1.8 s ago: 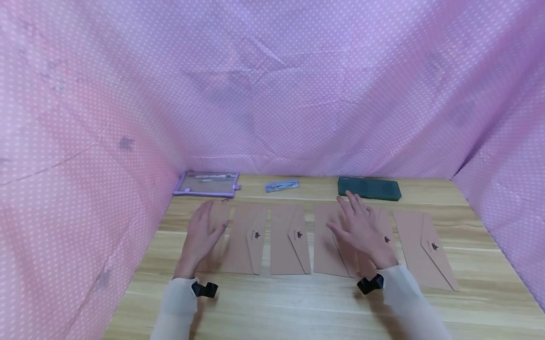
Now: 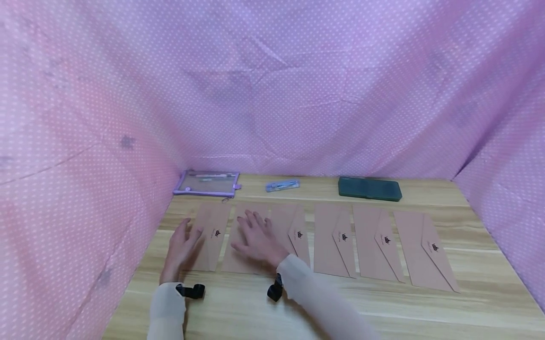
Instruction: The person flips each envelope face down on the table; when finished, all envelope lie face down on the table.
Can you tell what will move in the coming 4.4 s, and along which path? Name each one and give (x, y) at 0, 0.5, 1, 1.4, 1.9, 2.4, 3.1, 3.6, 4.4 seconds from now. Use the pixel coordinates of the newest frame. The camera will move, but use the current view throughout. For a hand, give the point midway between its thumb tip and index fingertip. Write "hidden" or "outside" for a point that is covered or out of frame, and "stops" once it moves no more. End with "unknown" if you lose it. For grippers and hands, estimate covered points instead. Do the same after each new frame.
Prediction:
brown paper envelope: (206, 235) (206, 235) (206, 235) (206, 235) (206, 235) (206, 237) (208, 233) (213, 232) (220, 231)
left hand: (189, 225) (192, 226) (191, 227) (190, 223) (174, 226) (176, 227) (175, 221) (182, 220) (198, 229)
right hand: (232, 232) (216, 235) (210, 238) (210, 243) (213, 247) (214, 248) (206, 238) (204, 232) (204, 228)

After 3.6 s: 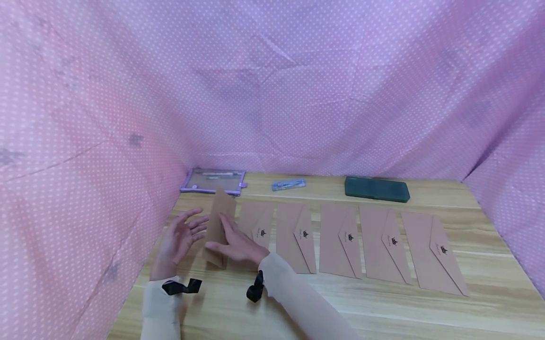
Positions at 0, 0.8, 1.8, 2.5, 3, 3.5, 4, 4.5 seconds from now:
brown paper envelope: (219, 228) (225, 227) (237, 228) (242, 225) (241, 219) (227, 216) (217, 225) (214, 232)
left hand: (189, 214) (204, 224) (212, 227) (220, 232) (223, 237) (208, 234) (196, 241) (191, 245)
right hand: (210, 228) (210, 223) (232, 223) (248, 222) (247, 217) (238, 227) (225, 244) (223, 249)

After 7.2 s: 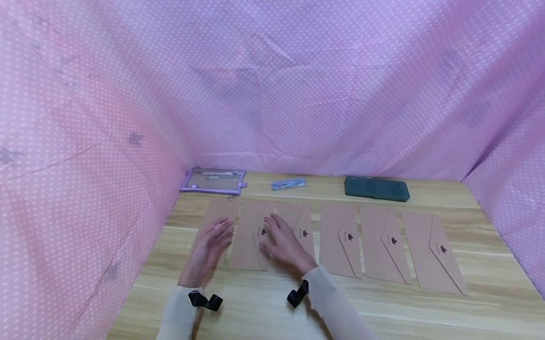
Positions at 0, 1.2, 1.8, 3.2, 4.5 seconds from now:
brown paper envelope: (252, 233) (252, 233) (252, 232) (254, 231) (263, 233)
left hand: (221, 225) (214, 222) (212, 220) (224, 213) (240, 228)
right hand: (260, 231) (261, 244) (260, 243) (245, 231) (261, 228)

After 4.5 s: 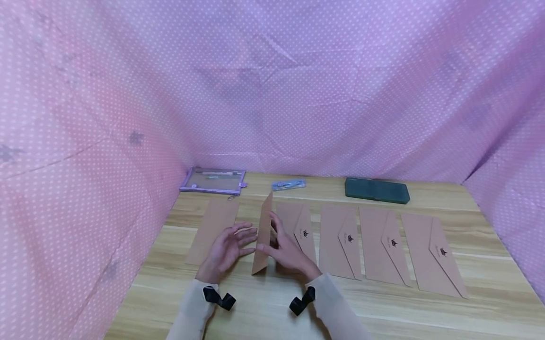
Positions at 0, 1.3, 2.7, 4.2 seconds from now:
brown paper envelope: (263, 233) (274, 227) (251, 227) (251, 232)
left hand: (241, 228) (252, 243) (229, 241) (223, 242)
right hand: (262, 228) (279, 228) (261, 244) (260, 249)

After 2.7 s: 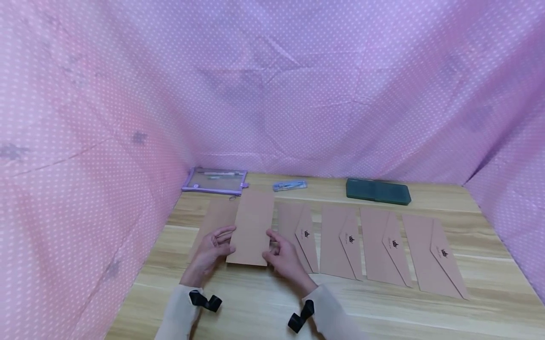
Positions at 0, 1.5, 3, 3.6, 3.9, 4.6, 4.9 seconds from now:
left hand: (230, 241) (224, 242) (245, 227) (266, 230) (270, 230) stops
right hand: (262, 244) (262, 249) (287, 233) (309, 231) (307, 238) (306, 244) (306, 244)

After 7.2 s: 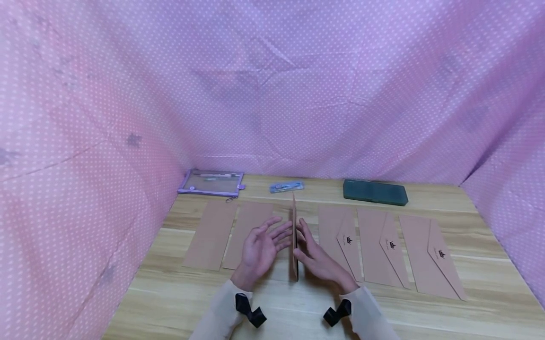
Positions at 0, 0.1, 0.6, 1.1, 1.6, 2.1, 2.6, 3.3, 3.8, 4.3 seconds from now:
brown paper envelope: (295, 236) (294, 236) (299, 235) (302, 237) (308, 238) (311, 240) (314, 234) (308, 231) (301, 233) (292, 240)
left hand: (272, 224) (274, 225) (280, 228) (282, 235) (282, 238) (284, 239) (290, 246) (289, 252) (280, 254) (272, 258)
right hand: (296, 234) (296, 234) (297, 234) (304, 233) (311, 235) (314, 239) (322, 235) (320, 235) (316, 250) (306, 258)

